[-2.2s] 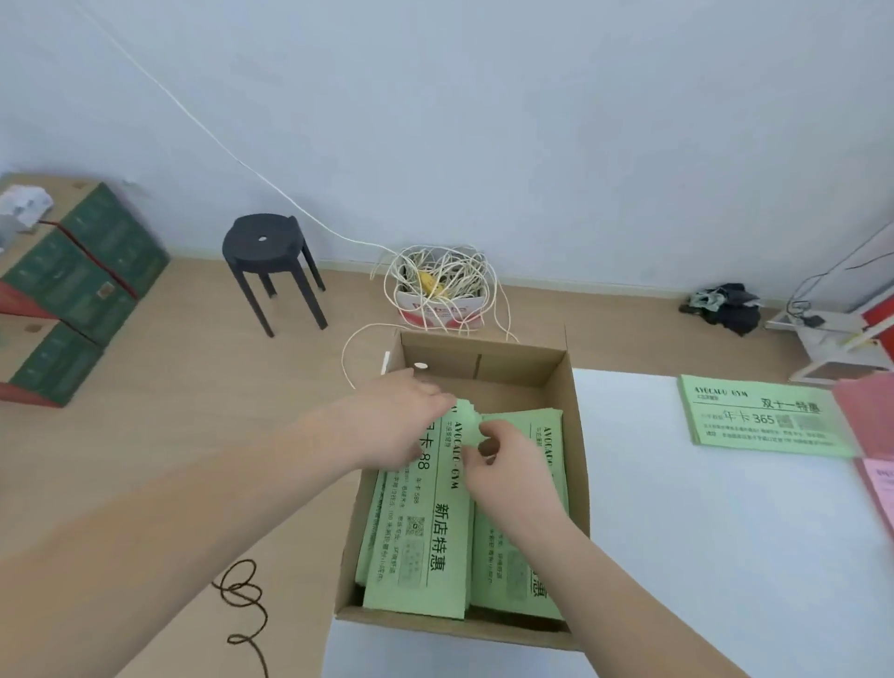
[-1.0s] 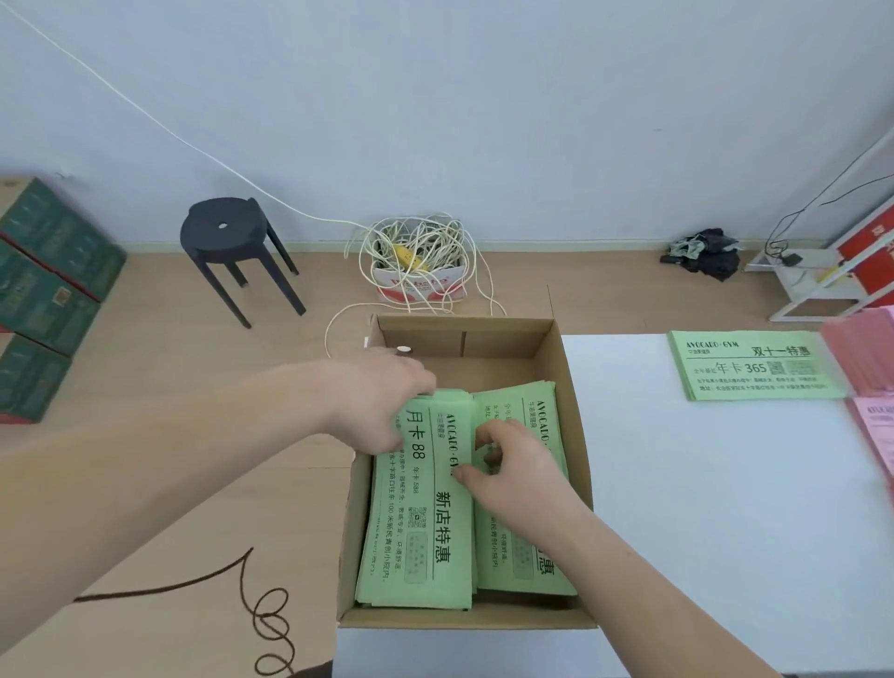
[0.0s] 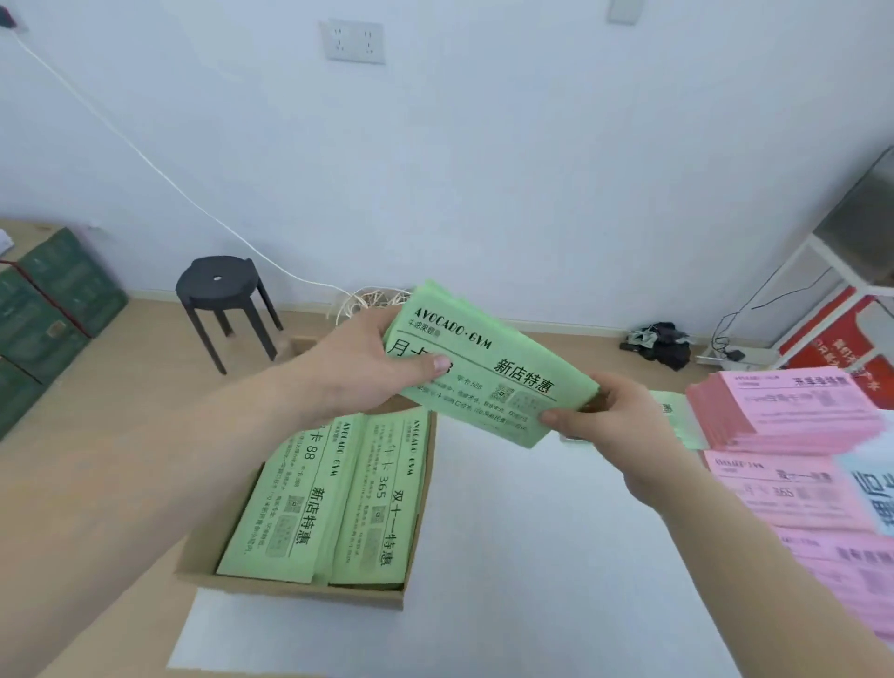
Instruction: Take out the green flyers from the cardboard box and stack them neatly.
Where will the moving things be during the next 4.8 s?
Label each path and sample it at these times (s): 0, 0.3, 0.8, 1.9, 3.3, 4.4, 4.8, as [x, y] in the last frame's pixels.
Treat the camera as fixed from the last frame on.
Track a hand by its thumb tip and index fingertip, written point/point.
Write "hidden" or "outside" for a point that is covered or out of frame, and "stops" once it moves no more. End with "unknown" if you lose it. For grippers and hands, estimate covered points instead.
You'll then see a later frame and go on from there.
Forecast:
stack of green 88 flyers: [486, 366] [608, 463] [599, 495] [598, 491] [604, 492] [646, 482] [656, 479]
left hand: [443, 365]/[449, 341] [567, 484]/[563, 461] [555, 523]/[553, 490] [564, 497]/[551, 463] [572, 532]/[545, 462] [612, 491]/[593, 471] [416, 457]/[422, 450]
right hand: [545, 430]/[548, 399] [676, 476]/[686, 455] [653, 523]/[656, 484] [644, 505]/[648, 460] [638, 537]/[652, 479] [678, 488]/[668, 460] [449, 424]/[438, 414]

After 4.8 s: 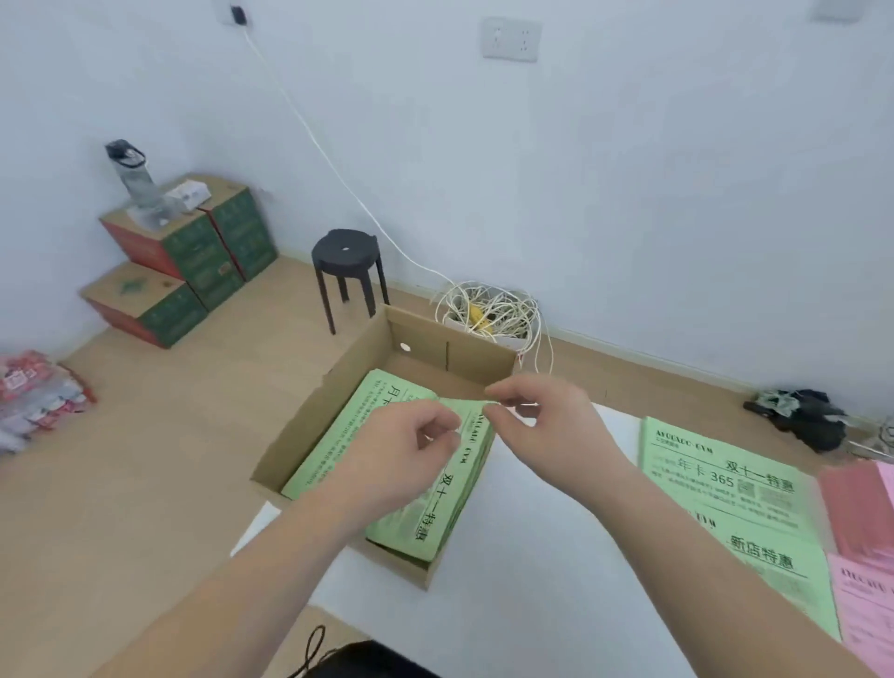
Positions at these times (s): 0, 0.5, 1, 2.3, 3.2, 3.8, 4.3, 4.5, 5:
stack of green 88 flyers: [349, 426] [358, 448] [336, 449] [636, 568] [643, 597] [612, 634] [601, 632] [595, 630] [607, 642]
left hand: [451, 435]/[459, 430] [326, 382]/[333, 392] [329, 386]/[335, 362] [563, 553]/[575, 539] [572, 574]/[576, 559] [551, 588]/[550, 565] [553, 621]/[532, 533] [560, 615]/[525, 535] [565, 641]/[560, 563]
right hand: [490, 411]/[482, 399] [392, 398]/[400, 387] [388, 404]/[369, 384] [717, 608]/[716, 583] [724, 671]/[727, 639] outside/[695, 646] outside/[735, 604] outside/[677, 622] [625, 663]/[654, 665]

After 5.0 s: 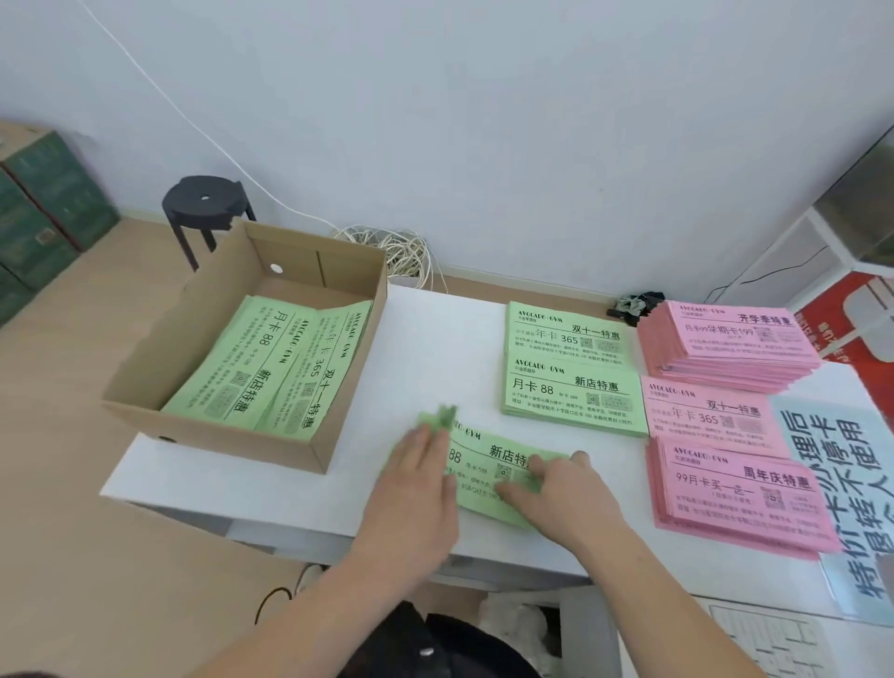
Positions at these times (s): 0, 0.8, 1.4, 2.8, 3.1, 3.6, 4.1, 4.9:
stack of green 88 flyers: [489, 472] [485, 473] [511, 434] [574, 385] [571, 391] [572, 387] stops
left hand: [450, 471]/[441, 415] [432, 458]/[421, 425] [452, 431]/[442, 378] [543, 393]/[512, 333] [535, 402]/[525, 346] [536, 404]/[519, 338] [334, 341]/[341, 327] [190, 327]/[204, 317]
right hand: [501, 480]/[525, 480] [540, 485]/[530, 451] [567, 462]/[575, 441] [605, 399]/[644, 360] [595, 425]/[623, 367] [596, 424]/[621, 365] [379, 299]/[376, 285] [254, 336]/[275, 296]

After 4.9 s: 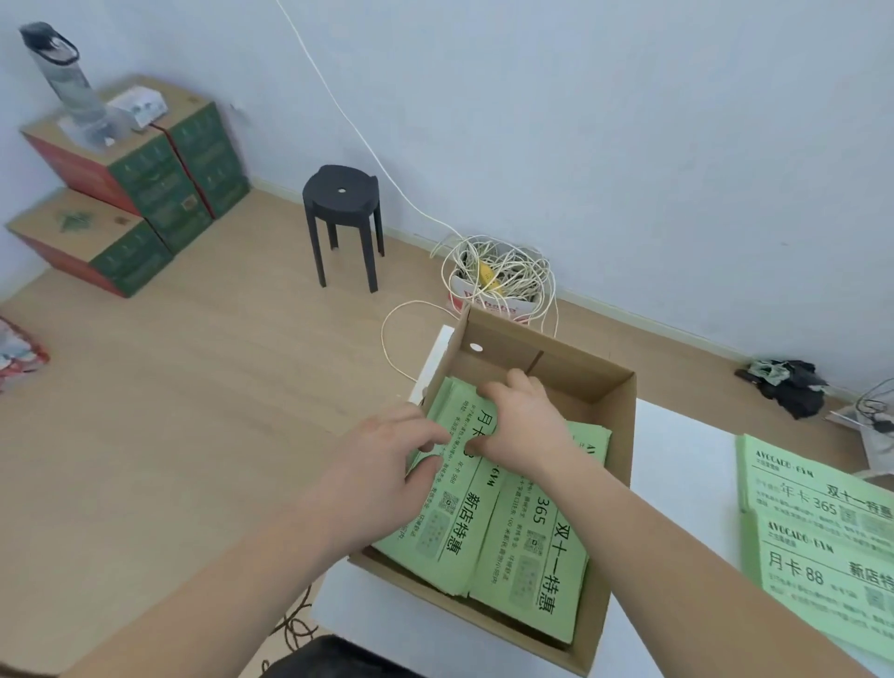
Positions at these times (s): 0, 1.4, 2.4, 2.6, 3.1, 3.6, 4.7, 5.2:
stack of green 88 flyers: [447, 489] [613, 425] [785, 655] [770, 639] [726, 669] outside [721, 668] [732, 663]
left hand: [433, 462]/[446, 448] [564, 390]/[598, 378] outside/[785, 671] [742, 656]/[746, 624] [679, 646]/[705, 636] outside outside/[638, 607] outside/[740, 662]
right hand: [464, 445]/[482, 390] [665, 461]/[658, 430] outside outside outside outside outside outside

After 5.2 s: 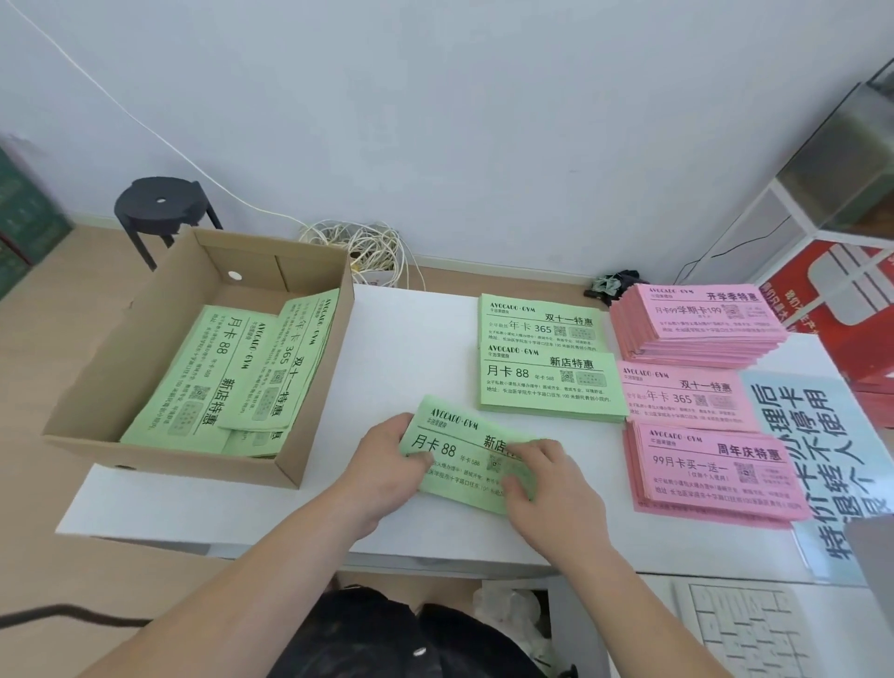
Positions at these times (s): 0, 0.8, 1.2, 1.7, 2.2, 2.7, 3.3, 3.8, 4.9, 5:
stack of green 88 flyers: [472, 456] [499, 424] [543, 383] [543, 383] [543, 386] [540, 383] [566, 382] stops
bunch of green 365 flyers: [279, 363] [279, 363] [279, 363] [279, 363] [279, 363] [279, 363] [279, 363] [285, 392] [179, 328] [178, 323]
left hand: [424, 454]/[438, 434] [425, 427]/[433, 421] [483, 361]/[498, 335] [498, 364]/[480, 350] [511, 406]/[499, 371] [501, 396]/[492, 359] [197, 355]/[214, 344] [213, 294]/[245, 291] [97, 288]/[113, 274] [102, 274]/[120, 261]
right hand: [504, 475]/[504, 442] [579, 448]/[571, 434] [624, 382]/[624, 358] [612, 370]/[616, 354] [576, 419]/[587, 376] [572, 398]/[577, 360] [290, 311]/[281, 303] [285, 340]/[295, 303] [169, 274]/[182, 298] [163, 316]/[186, 309]

